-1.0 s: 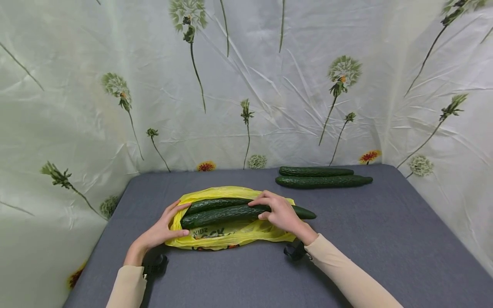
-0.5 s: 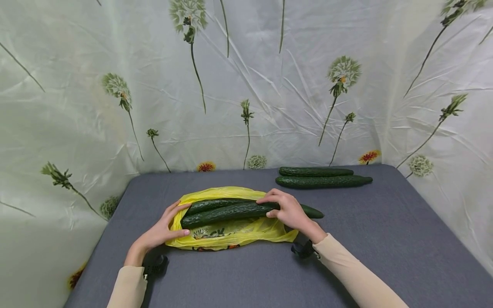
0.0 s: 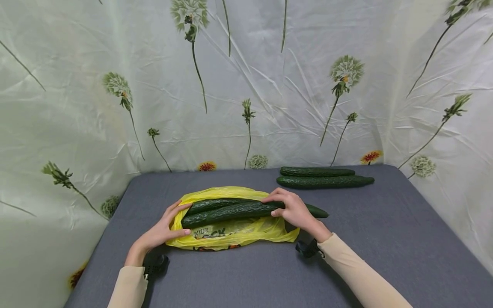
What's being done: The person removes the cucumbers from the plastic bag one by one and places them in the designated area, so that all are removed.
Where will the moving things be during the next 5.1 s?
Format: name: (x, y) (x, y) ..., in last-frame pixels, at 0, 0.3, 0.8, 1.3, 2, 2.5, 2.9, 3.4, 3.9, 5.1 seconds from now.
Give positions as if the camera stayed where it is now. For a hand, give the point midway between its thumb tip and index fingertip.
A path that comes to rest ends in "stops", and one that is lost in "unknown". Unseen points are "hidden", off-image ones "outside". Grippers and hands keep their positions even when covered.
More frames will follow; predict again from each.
long green cucumber: (269, 208) (272, 207) (279, 206) (283, 203) (299, 199) (310, 197) (318, 197) (324, 195) (330, 195) (340, 194)
right hand: (264, 209) (268, 208) (275, 205) (279, 204) (295, 199) (306, 197) (313, 196) (320, 195) (325, 194) (334, 193)

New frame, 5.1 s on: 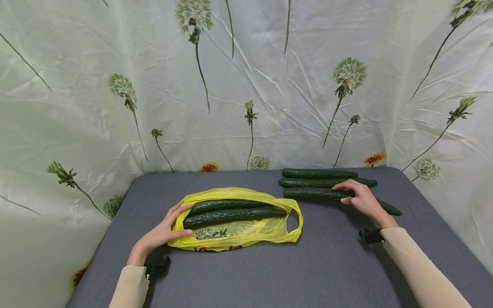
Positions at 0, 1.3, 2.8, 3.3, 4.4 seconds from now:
right hand: (336, 195) (341, 193) (340, 191) (331, 192) (304, 198)

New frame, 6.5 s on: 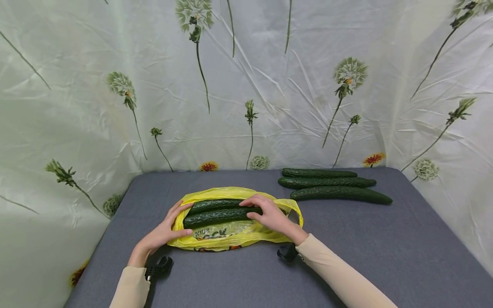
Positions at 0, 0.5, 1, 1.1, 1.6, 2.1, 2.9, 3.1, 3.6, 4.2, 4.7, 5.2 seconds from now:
long green cucumber: (234, 214) (234, 214) (234, 215) (234, 216) (234, 218) (235, 218) (240, 212) (244, 211) (257, 209) (270, 208) (280, 208) (289, 208)
right hand: (240, 211) (232, 214) (228, 217) (228, 218) (229, 219) (229, 217) (237, 212) (241, 212) (254, 210) (267, 210) (277, 210) (286, 210)

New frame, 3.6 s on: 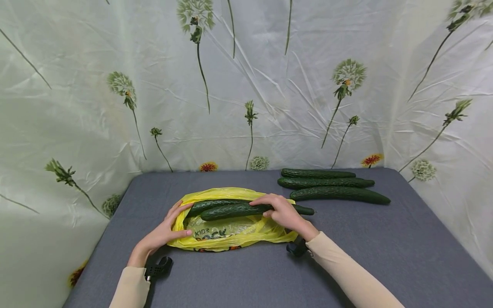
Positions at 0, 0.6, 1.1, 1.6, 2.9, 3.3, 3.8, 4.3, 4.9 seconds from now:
long green cucumber: (257, 209) (270, 208) (279, 208) (289, 208) (315, 206) (326, 205) (336, 205) (346, 207) (352, 207)
right hand: (254, 210) (267, 210) (277, 209) (286, 210) (312, 209) (324, 209) (333, 209) (341, 211) (348, 209)

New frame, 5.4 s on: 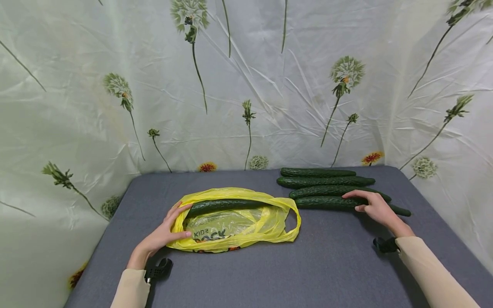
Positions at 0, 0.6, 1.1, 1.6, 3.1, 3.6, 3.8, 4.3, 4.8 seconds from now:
right hand: (349, 204) (351, 201) (351, 202) (349, 201) (290, 203) (270, 211) (263, 214) (252, 217) (247, 208)

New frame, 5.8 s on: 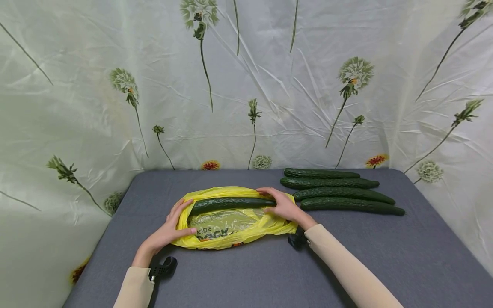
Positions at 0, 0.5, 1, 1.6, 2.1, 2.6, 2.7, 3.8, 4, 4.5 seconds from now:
long green cucumber: (234, 203) (234, 203) (234, 203) (234, 203) (235, 203) (235, 206) (236, 206) (245, 205) (249, 205) (258, 204)
right hand: (258, 201) (257, 203) (240, 203) (229, 205) (229, 205) (229, 205) (229, 205) (246, 205) (250, 205) (260, 205)

